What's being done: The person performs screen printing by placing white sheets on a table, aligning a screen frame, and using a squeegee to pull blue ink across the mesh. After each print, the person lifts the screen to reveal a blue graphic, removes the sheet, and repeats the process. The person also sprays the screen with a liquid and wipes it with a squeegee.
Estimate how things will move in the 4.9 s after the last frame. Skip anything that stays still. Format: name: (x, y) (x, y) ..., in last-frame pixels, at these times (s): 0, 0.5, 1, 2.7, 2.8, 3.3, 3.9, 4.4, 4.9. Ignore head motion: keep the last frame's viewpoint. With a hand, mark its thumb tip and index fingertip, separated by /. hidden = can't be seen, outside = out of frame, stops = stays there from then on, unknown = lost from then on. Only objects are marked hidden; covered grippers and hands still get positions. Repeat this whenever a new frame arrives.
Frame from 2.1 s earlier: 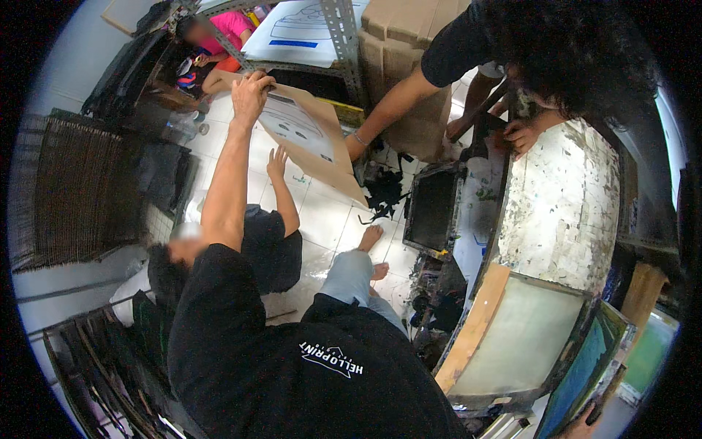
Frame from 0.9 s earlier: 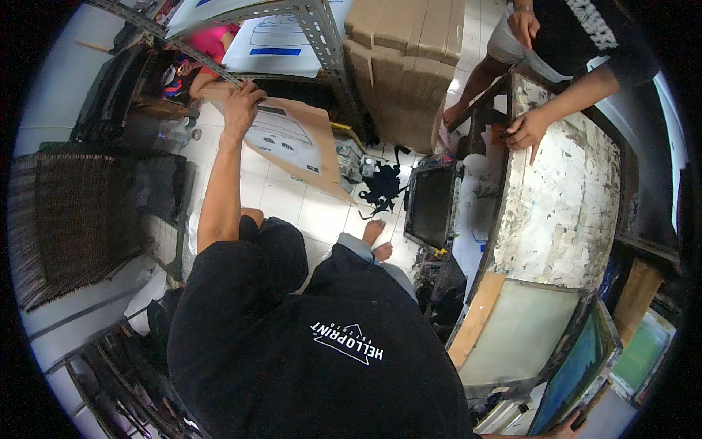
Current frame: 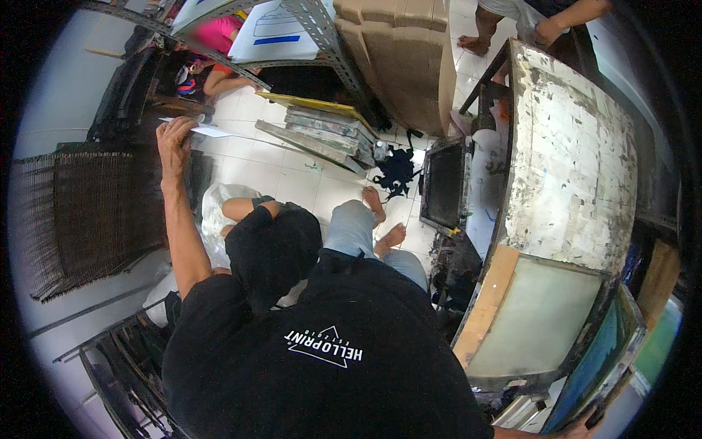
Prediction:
printed brown cardboard sheet: (258, 140) (227, 120) (165, 107) (285, 125) (288, 115) (302, 81) stops
white-faced cardboard sheet: hidden hidden hidden hidden hidden (451, 41) (456, 52) (466, 53) (486, 7)
wooden squeegee: (605, 404) (608, 393) (609, 392) (600, 387) (600, 392) (583, 414) (581, 413) (581, 413) (589, 415)
left hand: (191, 135)/(194, 122) (113, 112)/(116, 100) unknown
right hand: (598, 399)/(602, 411) (596, 395)/(601, 406) (599, 391)/(604, 404) (586, 392)/(595, 401) (586, 393)/(594, 403) (582, 405)/(591, 413) (579, 410)/(589, 416) (582, 407)/(593, 413) (587, 410)/(597, 415)

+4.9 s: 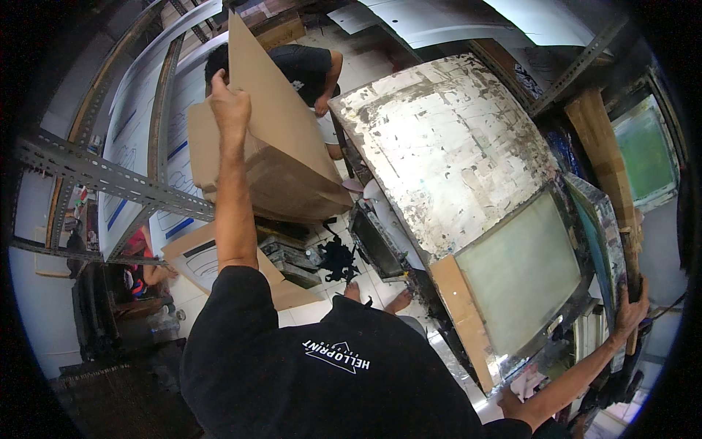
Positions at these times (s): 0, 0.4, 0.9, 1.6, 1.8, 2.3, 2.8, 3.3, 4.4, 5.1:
white-faced cardboard sheet: (280, 115) (247, 79) (473, 119) (440, 207) (438, 212) (481, 216) (492, 223) (492, 219) (488, 193) (488, 193)
screen frame with blue-green mesh: (600, 241) (601, 243) (604, 245) (604, 233) (617, 246) (625, 255) (631, 265) (624, 262) (544, 272) (539, 270)
wooden squeegee: (633, 283) (636, 281) (638, 268) (639, 258) (642, 271) (646, 267) (649, 269) (642, 271) (515, 310) (532, 281)
left hand: (235, 86)/(219, 68) (174, 70)/(151, 43) (418, 241)/(456, 212) (490, 340)/(509, 312) (468, 249)/(476, 213) (506, 256)/(517, 224) (519, 258)/(528, 226) (537, 250)/(541, 222) (458, 273)/(467, 243) (450, 273)/(463, 249)
right hand: (626, 285)/(641, 275) (632, 279)/(645, 269) (636, 272)/(650, 264) (631, 266)/(648, 255) (630, 268)/(651, 253) (632, 263)/(652, 253) (638, 264)/(651, 261) (633, 263)/(651, 252) (512, 304)/(522, 289) (523, 283)/(542, 266)

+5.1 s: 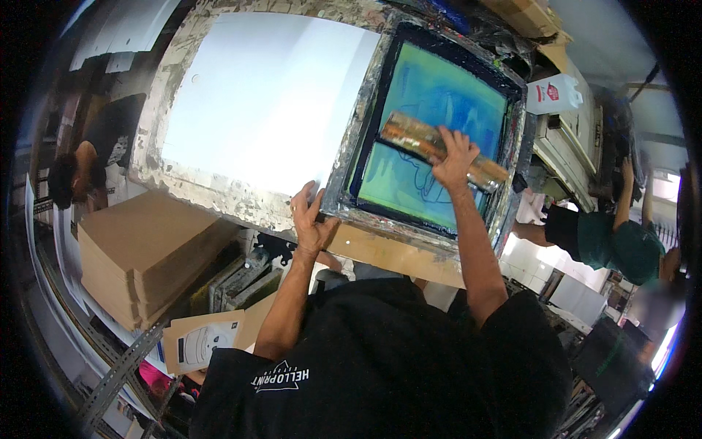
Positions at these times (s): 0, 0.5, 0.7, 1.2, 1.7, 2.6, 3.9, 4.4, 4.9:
white-faced cardboard sheet: (302, 108) (302, 108) (302, 108) (302, 108) (302, 108) (302, 108) (302, 108) (302, 108) (348, 119)
screen frame with blue-green mesh: (439, 137) (424, 143) (426, 137) (429, 137) (430, 136) (441, 141) (454, 147) (547, 160) (575, 115)
wooden squeegee: (442, 151) (458, 73) (461, 58) (469, 52) (462, 61) (438, 218) (454, 225) (594, 145) hidden
left hand: (336, 219)/(324, 191) (335, 227)/(324, 196) (336, 225)/(324, 195) (333, 225)/(324, 194) (339, 223)/(321, 196) (339, 215)/(321, 189) (354, 211)/(321, 178) (300, 125)/(266, 85) (272, 177)/(242, 160)
right hand: (432, 159)/(440, 127) (447, 78)/(453, 49) (448, 63)/(453, 37) (466, 53)/(466, 35) (456, 61)/(450, 42) (436, 221)/(427, 195) (452, 227)/(445, 200) (580, 139)/(599, 89) (623, 83)/(605, 61)

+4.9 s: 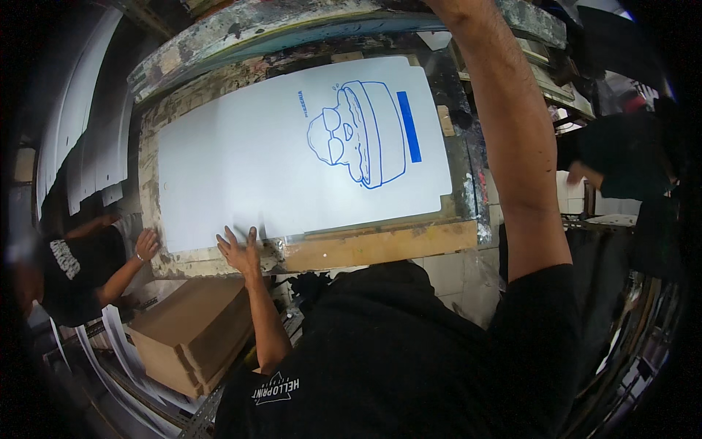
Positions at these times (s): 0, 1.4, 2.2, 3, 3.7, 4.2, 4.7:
white-faced cardboard sheet: (294, 154) hidden (284, 157) (279, 164) (244, 168) stops
screen frame with blue-green mesh: (340, 27) (314, 13) (302, 10) (314, 69) (351, 129) (353, 127) (353, 142)
wooden squeegee: hidden hidden outside (355, 20) (380, 185) (373, 148) (351, 63)
right hand: outside outside outside (345, 33)/outside (371, 187)/(352, 166) (372, 161)/(354, 131) (348, 70)/(330, 45)

